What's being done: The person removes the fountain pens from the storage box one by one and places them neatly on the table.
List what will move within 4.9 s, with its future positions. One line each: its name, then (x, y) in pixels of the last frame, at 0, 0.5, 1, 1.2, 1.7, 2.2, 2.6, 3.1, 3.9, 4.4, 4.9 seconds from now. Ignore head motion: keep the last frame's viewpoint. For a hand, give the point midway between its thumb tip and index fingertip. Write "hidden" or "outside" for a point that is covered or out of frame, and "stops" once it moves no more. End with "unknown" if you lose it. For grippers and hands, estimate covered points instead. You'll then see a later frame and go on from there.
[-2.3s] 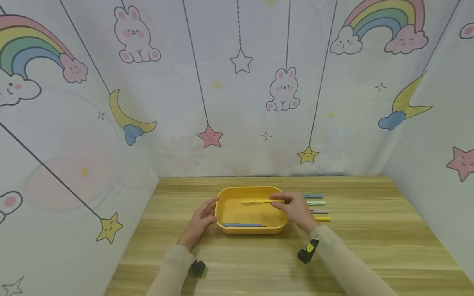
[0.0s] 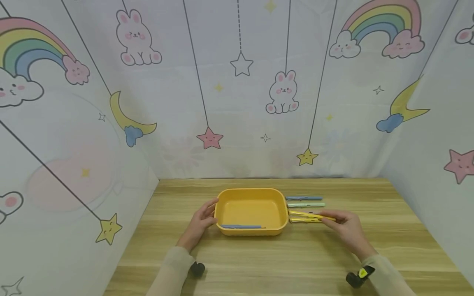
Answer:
yellow fountain pen: (313, 215) (319, 221) (316, 229) stops
right hand: (315, 214) (322, 219) (318, 227) (316, 228) (315, 229) (314, 229) (314, 228) (314, 227) (314, 226) (319, 219) (313, 208)

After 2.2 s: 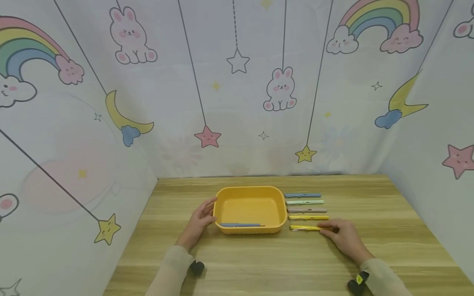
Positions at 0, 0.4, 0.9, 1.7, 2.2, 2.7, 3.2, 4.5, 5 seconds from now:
right hand: (313, 226) (313, 225) (312, 224) (312, 223) (317, 217) (312, 205) (296, 200) (254, 203) (247, 207)

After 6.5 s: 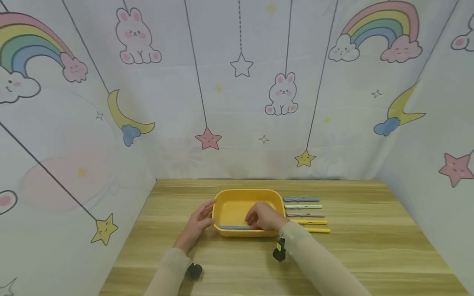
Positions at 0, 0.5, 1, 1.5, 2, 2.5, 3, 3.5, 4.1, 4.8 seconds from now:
blue fountain pen: (239, 228) (239, 228) (239, 224) (240, 221) (241, 209) (244, 207) (247, 207) (255, 204) (266, 203) (281, 207)
right hand: (246, 223) (247, 222) (246, 222) (246, 217) (246, 207) (250, 202) (255, 203) (263, 201) (274, 201) (288, 205)

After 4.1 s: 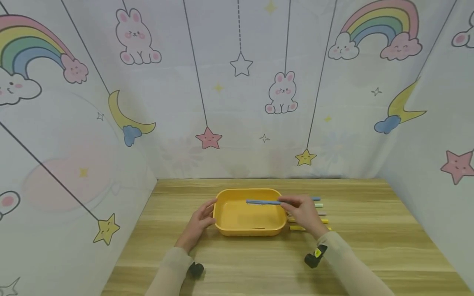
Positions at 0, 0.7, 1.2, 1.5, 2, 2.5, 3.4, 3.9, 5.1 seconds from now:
blue fountain pen: (267, 202) (282, 206) (293, 212) (300, 215) (309, 221) (316, 228) (314, 241) (314, 242) (314, 237)
right hand: (274, 200) (288, 204) (299, 210) (307, 213) (316, 220) (321, 227) (318, 237) stops

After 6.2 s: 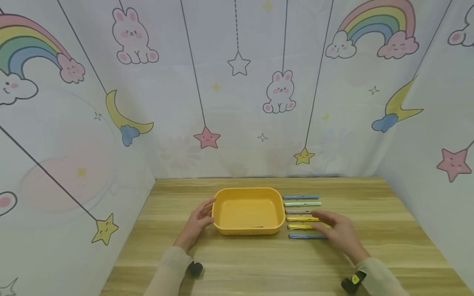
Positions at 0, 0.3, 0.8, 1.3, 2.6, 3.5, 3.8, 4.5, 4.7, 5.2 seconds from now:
dark red fountain pen: (256, 227) (256, 227) (256, 227) (256, 227) hidden (241, 224) (242, 225) (244, 217) (245, 216) (245, 211)
right hand: (306, 216) (296, 209) (272, 203) (251, 205) (241, 223) (245, 224) (245, 224) (245, 218) (245, 216) (246, 213)

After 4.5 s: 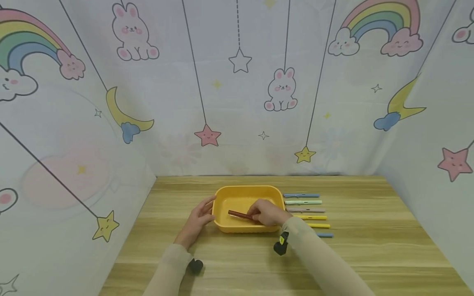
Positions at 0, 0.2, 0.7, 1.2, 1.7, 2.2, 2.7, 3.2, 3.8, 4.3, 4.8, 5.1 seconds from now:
dark red fountain pen: (244, 215) (245, 214) (245, 209) (245, 206) (247, 202) (249, 197) (252, 199) (262, 199) (276, 200) (294, 205) (303, 220) (309, 231)
right hand: (246, 216) (246, 214) (246, 211) (246, 206) (248, 200) (249, 196) (254, 197) (265, 198) (278, 198) (297, 204) (307, 219) (313, 231)

